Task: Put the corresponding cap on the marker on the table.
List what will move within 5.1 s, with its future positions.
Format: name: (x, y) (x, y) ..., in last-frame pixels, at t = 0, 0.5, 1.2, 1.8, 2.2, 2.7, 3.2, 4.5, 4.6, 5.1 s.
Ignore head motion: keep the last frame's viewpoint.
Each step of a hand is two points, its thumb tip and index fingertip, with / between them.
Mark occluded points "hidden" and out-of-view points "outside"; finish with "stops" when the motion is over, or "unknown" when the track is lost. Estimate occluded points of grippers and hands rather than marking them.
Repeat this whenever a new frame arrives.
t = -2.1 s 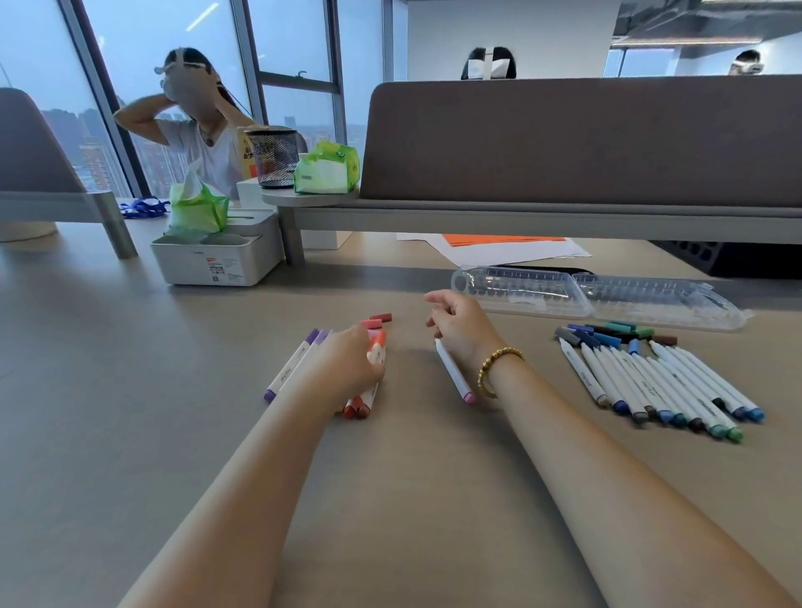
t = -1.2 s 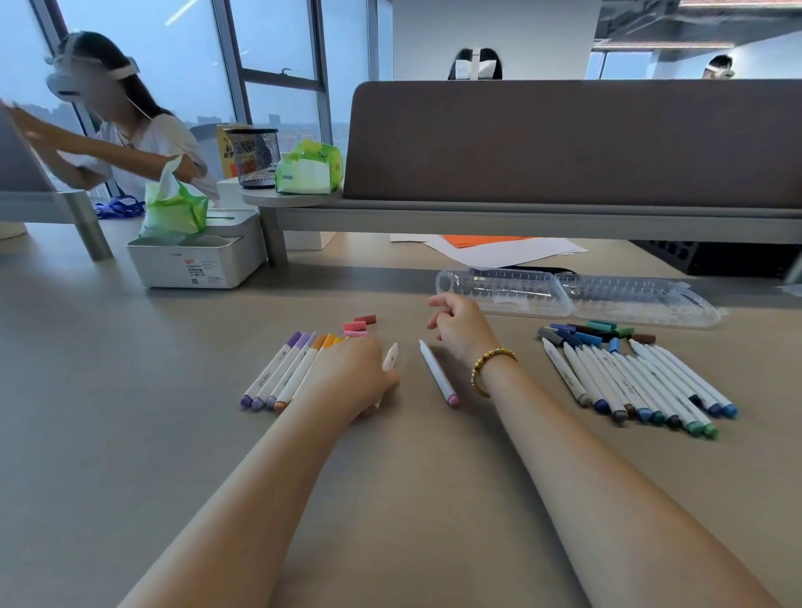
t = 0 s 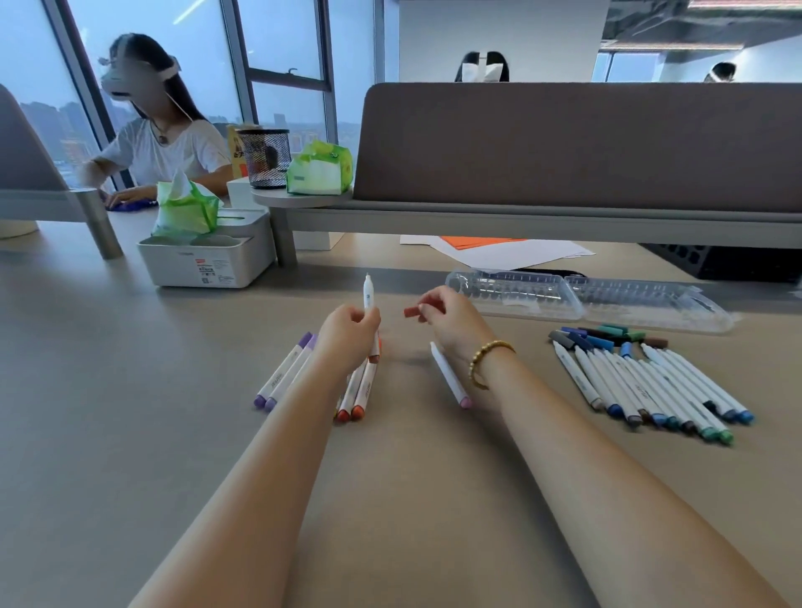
white marker with dark red end: (371, 316) (418, 357) (420, 345) (408, 378) (392, 392) (379, 400) stops
dark red cap: (412, 311) (453, 310) (430, 314) (406, 340) (397, 351) stops
white marker with coral pink end: hidden (493, 370) (493, 370) (493, 370) (506, 375) (450, 330) (340, 305) (419, 342) stops
coral pink cap: (366, 328) (366, 328) (366, 328) (366, 328) (366, 328) (366, 328) (366, 328) (458, 313) (455, 313) (443, 311)
left hand: (373, 305)/(375, 328) (423, 335)/(432, 367) (421, 327)/(425, 358) (411, 357)/(386, 352) (392, 354)/(372, 372) (401, 320)/(409, 341) (348, 311)/(355, 324) (414, 331)/(421, 363) (415, 332)/(420, 364) (424, 325)/(430, 358)
right hand: (422, 302)/(416, 302) (465, 304)/(448, 304) (443, 300)/(422, 305) (497, 324)/(482, 332) (468, 348)/(494, 365) (440, 298)/(444, 323) (400, 306)/(398, 311) (467, 306)/(448, 311) (464, 305)/(445, 311) (451, 296)/(430, 305)

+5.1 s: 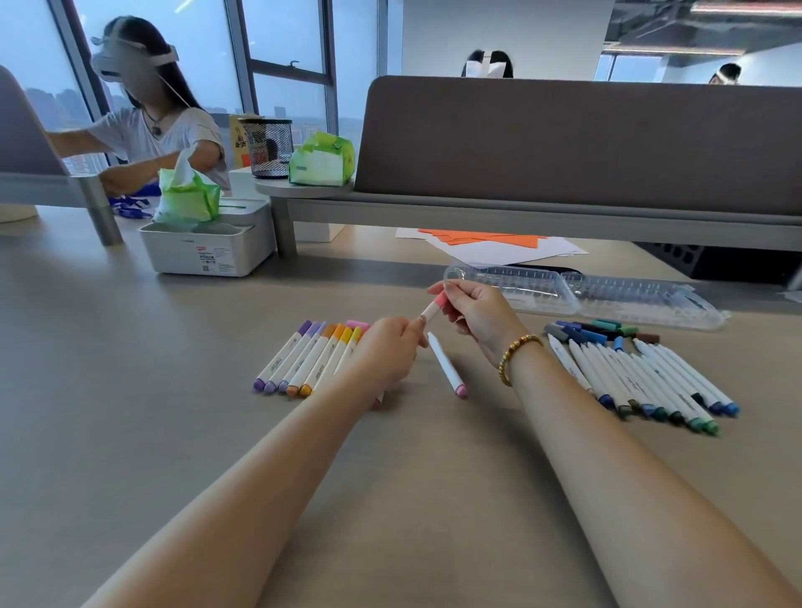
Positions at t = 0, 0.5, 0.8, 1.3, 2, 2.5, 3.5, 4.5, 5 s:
white marker with coral pink end: (421, 322) (407, 371) (404, 375) (401, 376) stops
coral pink cap: (441, 300) (413, 326) (414, 341) hidden hidden hidden hidden hidden hidden
white marker with light pink end: (446, 365) (446, 365) (446, 365) (446, 382) (333, 324) (329, 323) (435, 344) (431, 355) (421, 364)
light pink cap: (358, 323) (358, 323) (358, 323) (358, 323) (358, 323) (398, 319) (478, 311) (451, 323) (433, 337)
left hand: (423, 314)/(427, 346) (410, 349)/(390, 367) (413, 332)/(391, 333) (445, 358)/(432, 361) (335, 315)/(330, 339) (328, 316)/(326, 336) (450, 334)/(445, 363) (446, 336)/(436, 373) (414, 380)/(428, 328)
right hand: (450, 286)/(429, 295) (460, 300)/(442, 302) (476, 306)/(459, 308) (482, 308)/(464, 309) (386, 309)/(382, 312) (352, 319)/(359, 325) (484, 304)/(473, 311) (458, 307)/(446, 330) (512, 319)/(497, 322)

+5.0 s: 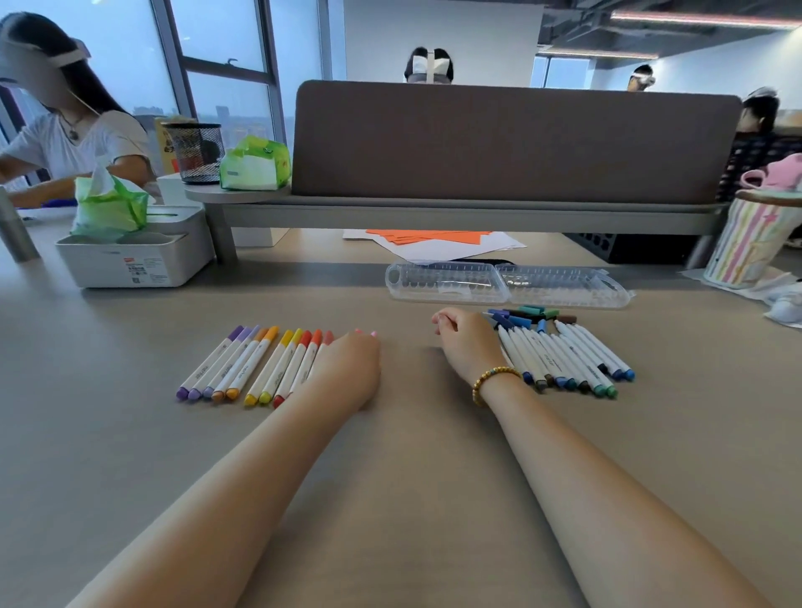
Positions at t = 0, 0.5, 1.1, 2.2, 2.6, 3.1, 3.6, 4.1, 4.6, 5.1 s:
white marker with royal blue end: (514, 355) (514, 355) (522, 361) (474, 317) (482, 317) (496, 319) (509, 319) (508, 317) (491, 336) (482, 356)
royal blue cap: hidden hidden hidden hidden hidden (537, 290) (530, 291) (511, 290) (490, 302) (471, 328)
left hand: (355, 376)/(367, 325) (470, 328)/(456, 336) (525, 340)/(510, 336) (467, 311)/(464, 329) (470, 312)/(474, 325) (494, 311)/(497, 326) (506, 313)/(516, 333) (509, 301)/(501, 333) (492, 315)/(486, 345) (487, 335)/(469, 319)
right hand: (443, 310)/(432, 315) (542, 288)/(525, 293) (542, 308)/(533, 319) (494, 303)/(493, 308) (498, 302)/(505, 303) (543, 282)/(533, 283) (543, 285)/(527, 281) (522, 279)/(504, 280) (548, 280)/(531, 279) (591, 305)/(575, 310)

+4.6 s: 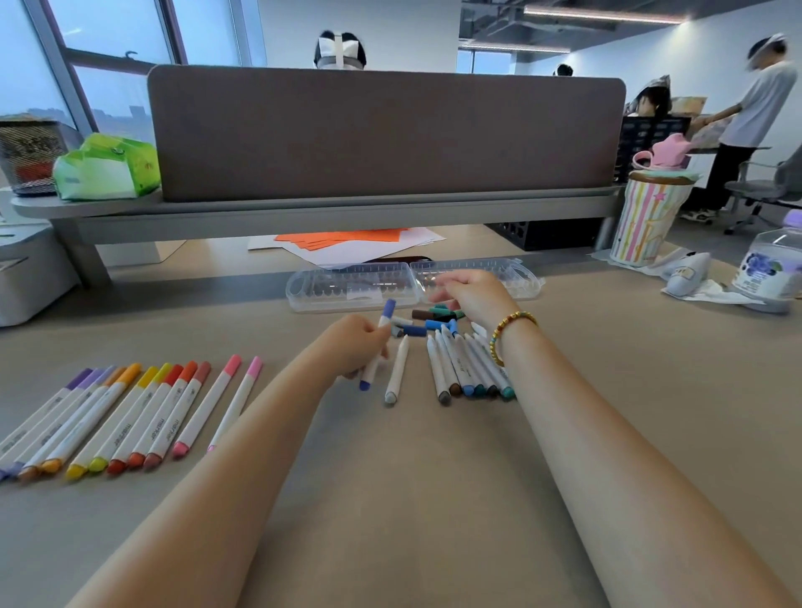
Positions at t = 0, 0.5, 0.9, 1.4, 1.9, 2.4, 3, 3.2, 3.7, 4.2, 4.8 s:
white marker with royal blue end: (375, 351) (374, 373) stops
royal blue cap: (388, 308) (375, 338) stops
white marker with navy end: hidden (505, 349) (505, 349) (508, 346) (429, 317) (359, 297) (352, 305) (349, 297) (368, 320) (373, 323) (377, 328)
navy cap: (414, 331) (414, 331) (414, 331) (414, 331) (414, 331) (414, 331) (408, 293) (407, 280) (421, 289) stops
left hand: (390, 323)/(385, 357) (389, 344)/(372, 328) (415, 313)/(413, 308) (354, 314)/(368, 316) (389, 296)/(399, 309) (365, 300)/(373, 309) (352, 307)/(367, 315) (353, 304)/(367, 309) (377, 315)/(396, 339) (377, 322)/(396, 341) (383, 329)/(401, 349)
right hand: (445, 278)/(430, 278) (492, 300)/(479, 307) (501, 330)/(508, 334) (501, 331)/(508, 335) (429, 306)/(431, 319) (410, 302)/(408, 304) (408, 293)/(410, 303) (411, 281)/(400, 272) (429, 282)/(423, 283) (427, 277)/(419, 288) (427, 269)/(408, 285)

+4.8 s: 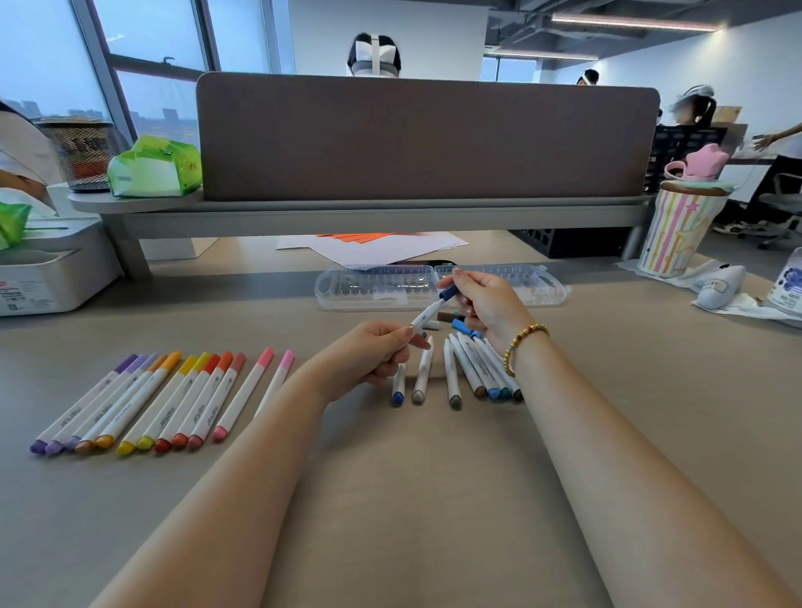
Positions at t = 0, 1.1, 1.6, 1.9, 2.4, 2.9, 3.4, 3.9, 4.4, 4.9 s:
white marker with navy end: (414, 326) (380, 367) stops
navy cap: (449, 292) (392, 335) stops
white marker with black end: (516, 351) (516, 351) (516, 351) (516, 351) (516, 351) (516, 339) (525, 332) (439, 293) (407, 292) (427, 303)
black cap: (470, 320) (470, 320) (470, 320) (470, 320) (470, 320) (470, 320) (470, 320) (470, 320) (474, 303) (479, 284)
white marker with light grey end: (424, 370) (424, 370) (428, 371) (440, 376) stops
left hand: (411, 329)/(428, 350) (387, 344)/(365, 374) (435, 348)/(418, 353) (463, 336)/(453, 335) (473, 353)/(454, 355) (481, 357)/(468, 363) (471, 331)/(456, 349) (438, 305)/(443, 315) (412, 293)/(419, 312) (428, 298)/(426, 331)
right hand: (455, 273)/(437, 288) (495, 287)/(478, 282) (498, 304)/(484, 309) (502, 303)/(490, 310) (525, 337)/(530, 346) (523, 330)/(534, 339) (514, 324)/(534, 338) (463, 284)/(458, 292) (465, 316)/(473, 316) (481, 288)/(468, 286)

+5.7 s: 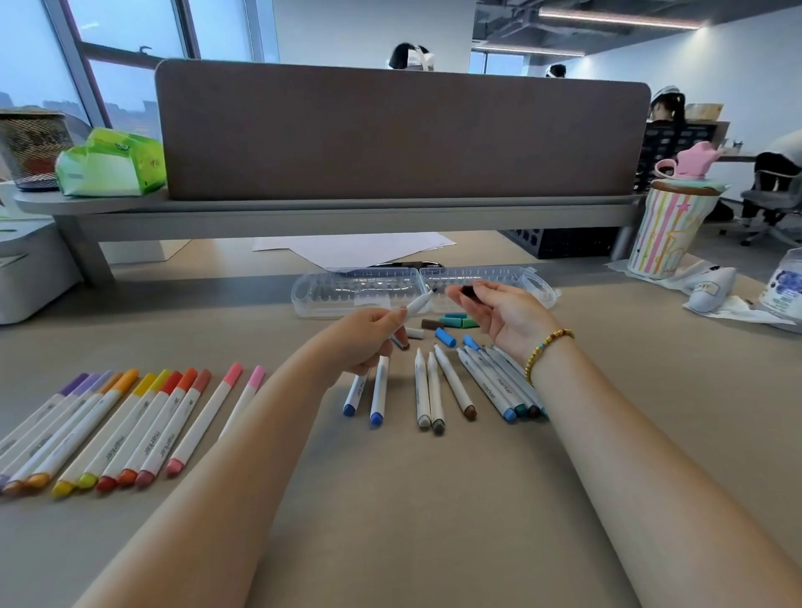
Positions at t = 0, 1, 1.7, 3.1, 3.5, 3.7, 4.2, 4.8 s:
white marker with black end: (403, 315) (415, 323) (337, 349) (348, 387) (348, 387) (348, 387) (348, 387) hidden
black cap: (470, 292) (444, 299) (349, 323) hidden hidden hidden hidden (359, 334)
white marker with light blue end: (486, 385) (486, 385) (486, 385) (454, 307) (400, 307) (394, 312) (412, 320) (449, 330)
light blue cap: (471, 342) (471, 342) (471, 342) (471, 342) (471, 342) (477, 342) (499, 318) (495, 301)
left hand: (409, 306)/(407, 344) (418, 316)/(428, 339) (343, 328)/(324, 357) (397, 308)/(405, 335) (404, 307)/(411, 322) (400, 315)/(408, 327) (416, 321)/(422, 335) (441, 330)/(443, 358)
right hand: (472, 287)/(463, 284) (445, 270)/(434, 295) (467, 273)/(450, 289) (453, 289)/(450, 308) (456, 289)/(451, 302) (471, 328)/(485, 338) (486, 298)/(484, 315) (495, 295)/(491, 301)

